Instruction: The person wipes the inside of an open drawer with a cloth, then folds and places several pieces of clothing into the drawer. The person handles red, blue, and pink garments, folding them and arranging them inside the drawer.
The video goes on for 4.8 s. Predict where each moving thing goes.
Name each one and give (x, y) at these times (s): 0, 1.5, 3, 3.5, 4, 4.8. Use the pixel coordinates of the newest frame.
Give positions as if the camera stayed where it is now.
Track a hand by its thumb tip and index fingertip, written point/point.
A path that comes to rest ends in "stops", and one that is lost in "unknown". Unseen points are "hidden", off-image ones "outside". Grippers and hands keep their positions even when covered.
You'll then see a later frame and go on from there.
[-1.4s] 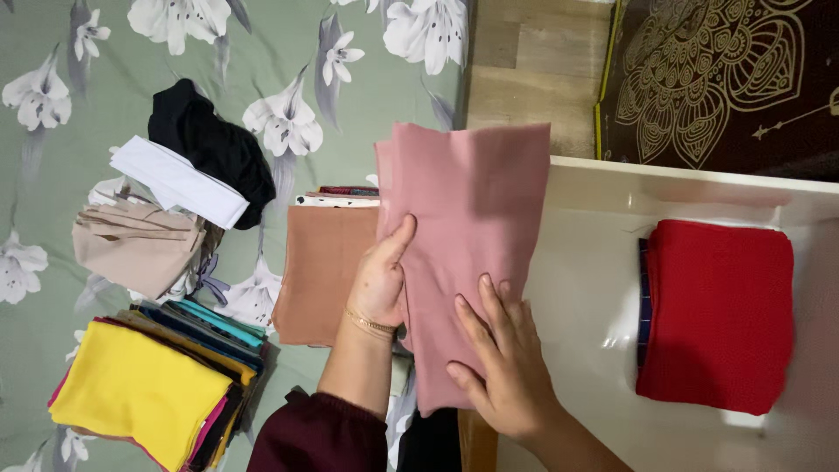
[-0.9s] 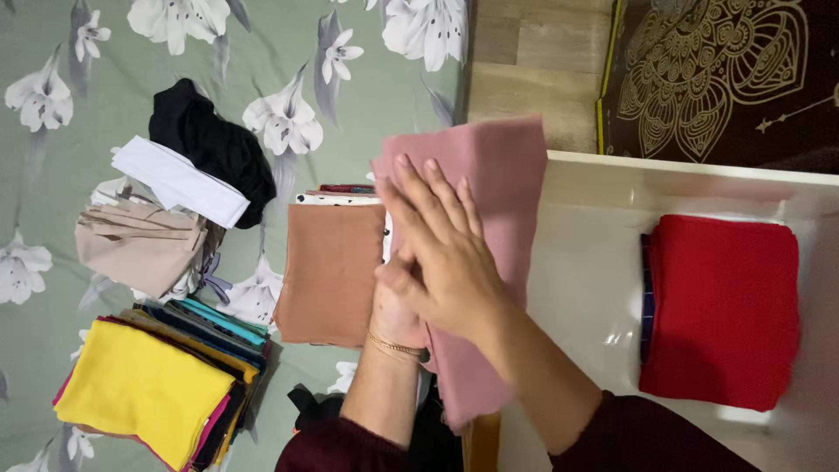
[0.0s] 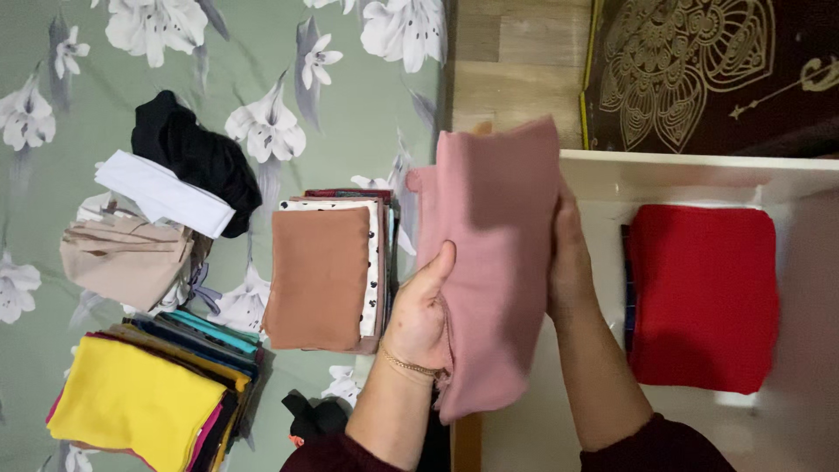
dusty pink folded cloth: (489, 262) (712, 285) (690, 295) (689, 291) (689, 292) (688, 301)
left hand: (444, 248)/(490, 239) (678, 251)/(653, 233) (638, 335)/(624, 334) (655, 317)/(665, 266) (609, 314)/(644, 268) (620, 331)/(643, 270)
right hand: (571, 213)/(550, 178) (754, 276)/(777, 264) (653, 276)/(697, 240) (655, 271)/(693, 241) (681, 254)/(733, 227) (686, 252)/(731, 222)

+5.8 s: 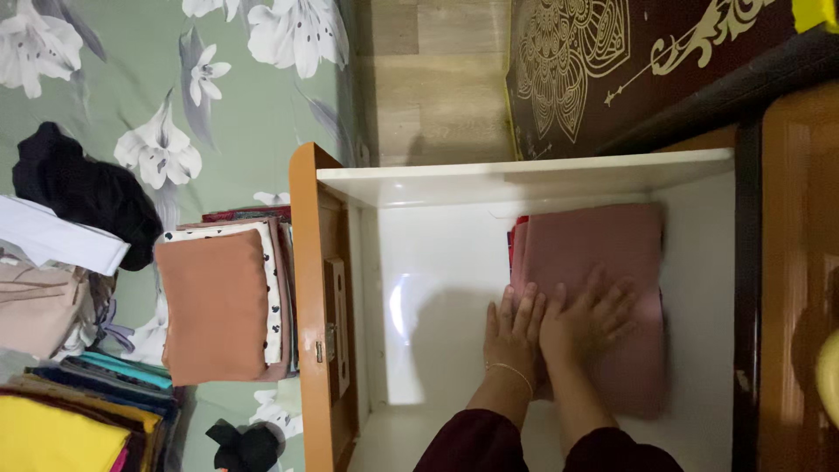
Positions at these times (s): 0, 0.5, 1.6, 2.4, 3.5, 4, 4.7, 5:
dusty pink folded cloth: (593, 307) (594, 299) (606, 285) (595, 325) (626, 312) (652, 287) stops
tan-brown folded cloth: (212, 307) (212, 307) (212, 307) (212, 307) (212, 307) (212, 307) (272, 279) (273, 281)
left hand: (539, 384)/(540, 295) (526, 360)/(542, 288) (520, 317)/(503, 279) (522, 373)/(511, 353) (493, 321)/(494, 295) (235, 269)/(236, 254) (300, 334)/(281, 316) (301, 340)/(281, 318)
right hand: (561, 285)/(606, 267) (600, 285)/(652, 268) (545, 262)/(587, 241) (564, 283)/(592, 243) (556, 269)/(604, 246) (298, 218)/(302, 208) (318, 264)/(321, 256) (312, 280)/(327, 269)

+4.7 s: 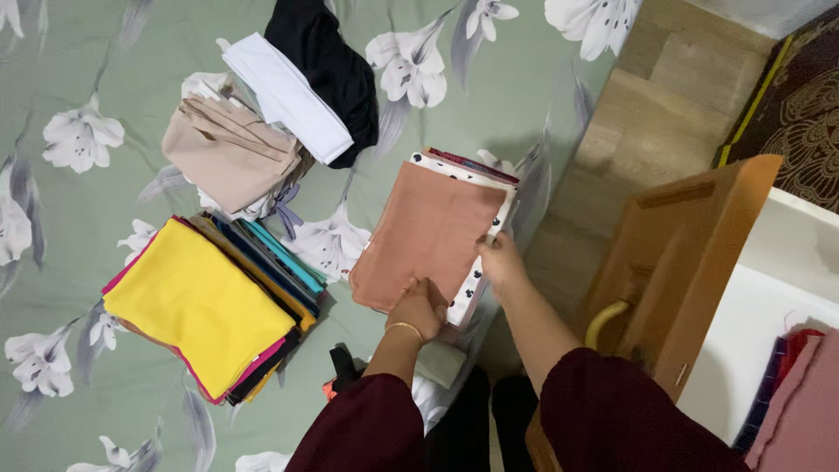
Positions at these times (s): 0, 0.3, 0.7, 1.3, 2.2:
tan-brown folded cloth: (427, 239) (425, 240) (421, 243) (452, 235) (809, 389)
left hand: (441, 307)/(420, 278) (440, 314)/(419, 280) (424, 289)/(422, 286) (396, 244)/(411, 237) (685, 336)/(665, 291)
right hand: (477, 246)/(478, 238) (462, 258)/(476, 252) (449, 258)/(450, 247) (483, 212)/(472, 190) outside/(838, 314)

